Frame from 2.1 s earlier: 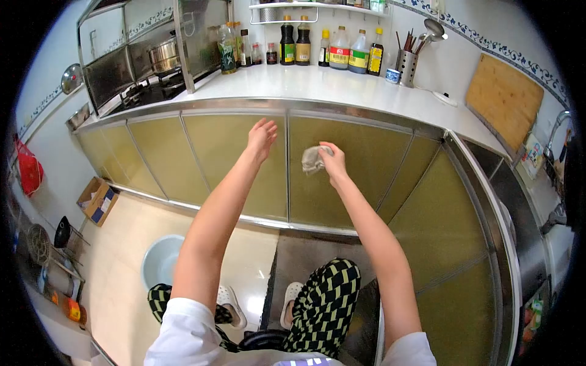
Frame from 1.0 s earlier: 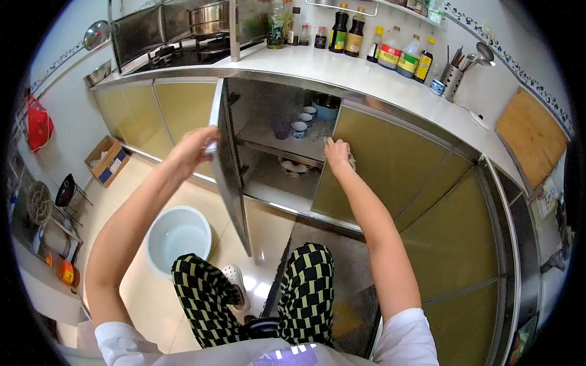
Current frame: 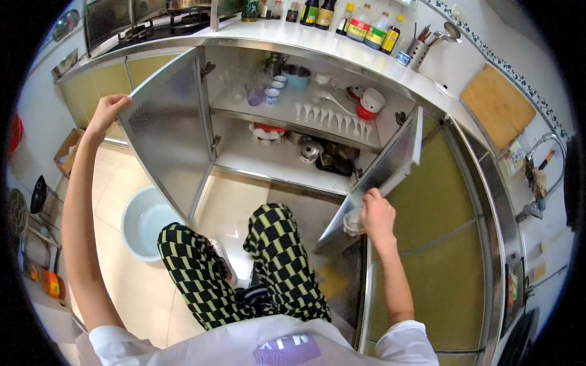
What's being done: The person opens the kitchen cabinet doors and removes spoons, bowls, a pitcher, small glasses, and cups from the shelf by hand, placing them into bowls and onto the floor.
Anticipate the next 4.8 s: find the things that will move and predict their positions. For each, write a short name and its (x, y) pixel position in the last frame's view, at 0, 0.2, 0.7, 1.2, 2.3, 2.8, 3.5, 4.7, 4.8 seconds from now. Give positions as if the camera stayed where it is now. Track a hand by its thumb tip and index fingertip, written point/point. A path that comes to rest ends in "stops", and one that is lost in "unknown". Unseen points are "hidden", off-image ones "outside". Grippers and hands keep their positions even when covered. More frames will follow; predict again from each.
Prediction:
olive cabinet door with metal frame: (169, 128) (171, 130) (170, 128) (156, 124) stops
olive cabinet door with metal frame: (377, 178) (394, 181) (413, 183) stops
grey cleaning cloth: (353, 221) (374, 233) (406, 228) (278, 162) (157, 217) stops
white ceramic soup spoon: (299, 110) (299, 110) (299, 110) (299, 110) (299, 110) (299, 110) (296, 109) (284, 160) (287, 155)
left hand: (129, 99)/(131, 103) (129, 100)/(131, 102) (123, 102)/(121, 99) (244, 168)/(240, 130) (169, 174)/(170, 179) (287, 115)/(287, 115) (292, 114)/(290, 113) (284, 165)/(284, 165) (287, 160)/(286, 160)
right hand: (369, 206)/(369, 204) (394, 219)/(394, 216) (427, 211)/(427, 206) (287, 148)/(286, 140) (268, 159)/(267, 161) (302, 122)/(299, 121) (296, 114)/(296, 113) (287, 162)/(286, 161) (291, 157)/(290, 156)

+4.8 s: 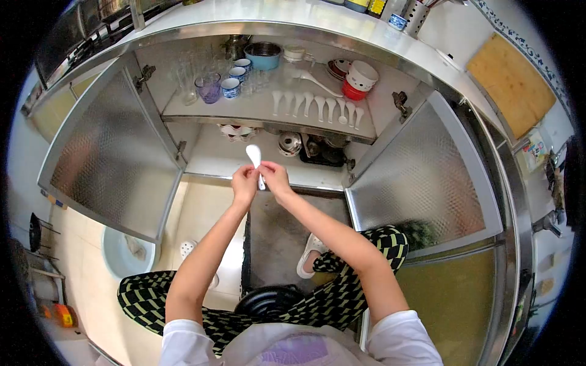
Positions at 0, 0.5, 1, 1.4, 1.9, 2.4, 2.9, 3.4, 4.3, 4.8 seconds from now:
blue bowl with steel interior: (263, 56) (263, 56) (263, 56) (263, 56) (263, 56) (254, 62) (259, 57) (232, 79) (261, 222) (269, 217)
white ceramic soup spoon: (256, 163) (265, 116) (261, 100) (257, 93) (267, 91) stops
left hand: (256, 170)/(256, 169) (264, 123)/(262, 122) (257, 111)/(258, 109) (261, 110)/(263, 109) (249, 95)/(251, 90) (247, 80)/(247, 77) (235, 89)/(236, 86) (206, 102)/(208, 102) (248, 231)/(247, 231) (257, 226)/(255, 226)
right hand: (260, 167)/(259, 164) (266, 131)/(266, 124) (264, 118)/(267, 111) (264, 114)/(264, 108) (261, 85)/(261, 82) (260, 56)/(261, 52) (264, 47)/(266, 42) (255, 107)/(246, 100) (278, 232)/(279, 233) (285, 230)/(283, 229)

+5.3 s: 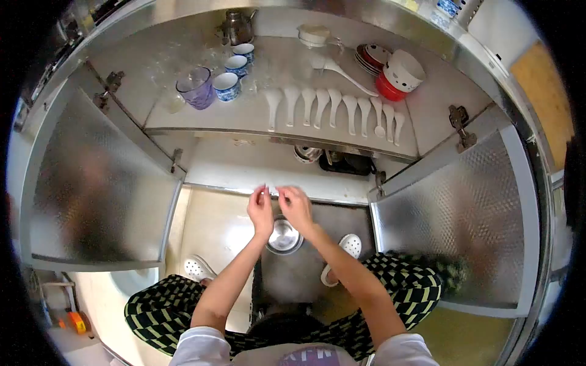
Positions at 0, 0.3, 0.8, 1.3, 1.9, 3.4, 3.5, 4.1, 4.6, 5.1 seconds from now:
white ceramic soup spoon: (273, 107) (273, 107) (271, 105) (265, 156) (282, 245) (285, 239) (285, 239) (285, 239) (285, 239) hidden
white ceramic soup spoon: (291, 103) (291, 103) (291, 103) (291, 103) (291, 103) (291, 103) (291, 103) (287, 105) (286, 166) (284, 237)
left hand: (266, 192)/(266, 189) (260, 125)/(259, 118) (267, 116)/(265, 110) (271, 159)/(267, 152) (279, 247)/(279, 247) (283, 117)/(283, 113) (281, 110)/(281, 105) (287, 112)/(285, 106) (283, 180)/(282, 173) (281, 242)/(279, 239)
right hand: (283, 195)/(281, 188) (284, 128)/(282, 120) (278, 118)/(278, 114) (278, 163)/(281, 152) (285, 246)/(283, 244) (305, 125)/(306, 115) (302, 116)/(304, 108) (293, 118)/(295, 110) (290, 185)/(292, 174) (287, 242)/(288, 237)

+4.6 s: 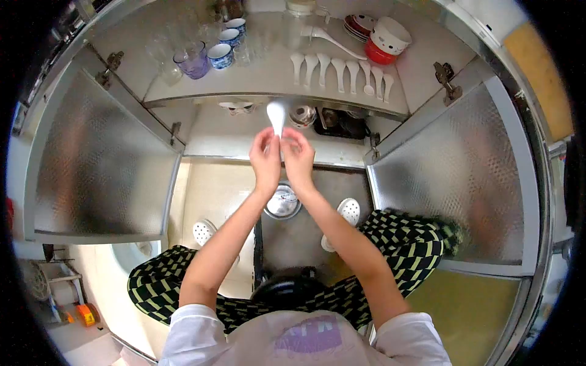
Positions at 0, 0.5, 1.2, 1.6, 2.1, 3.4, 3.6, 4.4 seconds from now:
white ceramic soup spoon: (277, 122) (282, 203) (284, 207) (286, 208) (286, 208) (286, 208) (286, 208) hidden
white ceramic soup spoon: (297, 67) (297, 67) (297, 67) (297, 67) (298, 64) (289, 95) (283, 150) (283, 206)
left hand: (276, 137)/(275, 132) (280, 208)/(277, 205) (279, 204)/(279, 203) (271, 129)/(271, 127) (293, 71)/(289, 63) (290, 110)/(287, 101) (280, 165)/(280, 158) (283, 212)/(282, 211)
right hand: (283, 142)/(285, 131) (286, 208)/(286, 204) (289, 203)/(288, 200) (305, 122)/(303, 118) (304, 75)/(307, 67) (294, 106)/(295, 101) (287, 159)/(287, 154) (286, 209)/(286, 207)

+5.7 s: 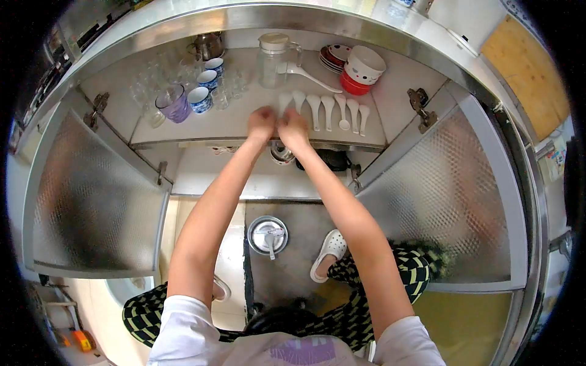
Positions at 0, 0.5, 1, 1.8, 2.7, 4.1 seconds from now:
white ceramic soup spoon: (284, 103) (275, 108) (267, 163) (268, 241) (271, 247) (271, 247)
white ceramic soup spoon: (299, 101) (299, 101) (299, 101) (299, 101) (299, 101) (285, 112)
left hand: (275, 114)/(275, 110) (275, 116)/(274, 115) (267, 180)/(267, 174) (268, 247)/(267, 244) (272, 142)/(273, 137) (288, 120)/(289, 121)
right hand: (284, 119)/(287, 112) (281, 119)/(281, 114) (273, 182)/(274, 173) (272, 249)/(272, 244) (291, 152)/(290, 145) (287, 127)/(285, 121)

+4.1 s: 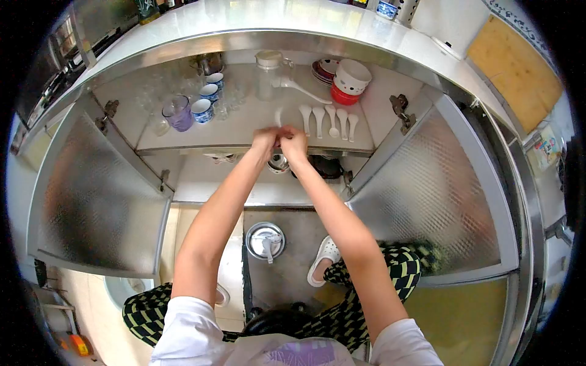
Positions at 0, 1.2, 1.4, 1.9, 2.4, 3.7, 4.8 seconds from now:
white ceramic soup spoon: (279, 122) (267, 244) (266, 244) (267, 243) (262, 244) (262, 244) hidden
white ceramic soup spoon: (306, 118) (306, 118) (306, 118) (306, 118) (306, 118) (286, 121) (267, 248)
left hand: (282, 129)/(283, 130) (269, 248)/(270, 250) (267, 248)/(266, 248) (267, 243)/(266, 244) (287, 153)/(286, 150) (289, 131)/(289, 130) (266, 254)/(267, 255)
right hand: (281, 135)/(279, 130) (268, 250)/(271, 247) (268, 252)/(271, 248) (272, 242)/(273, 239) (303, 149)/(304, 145) (293, 135)/(297, 130) (272, 255)/(273, 254)

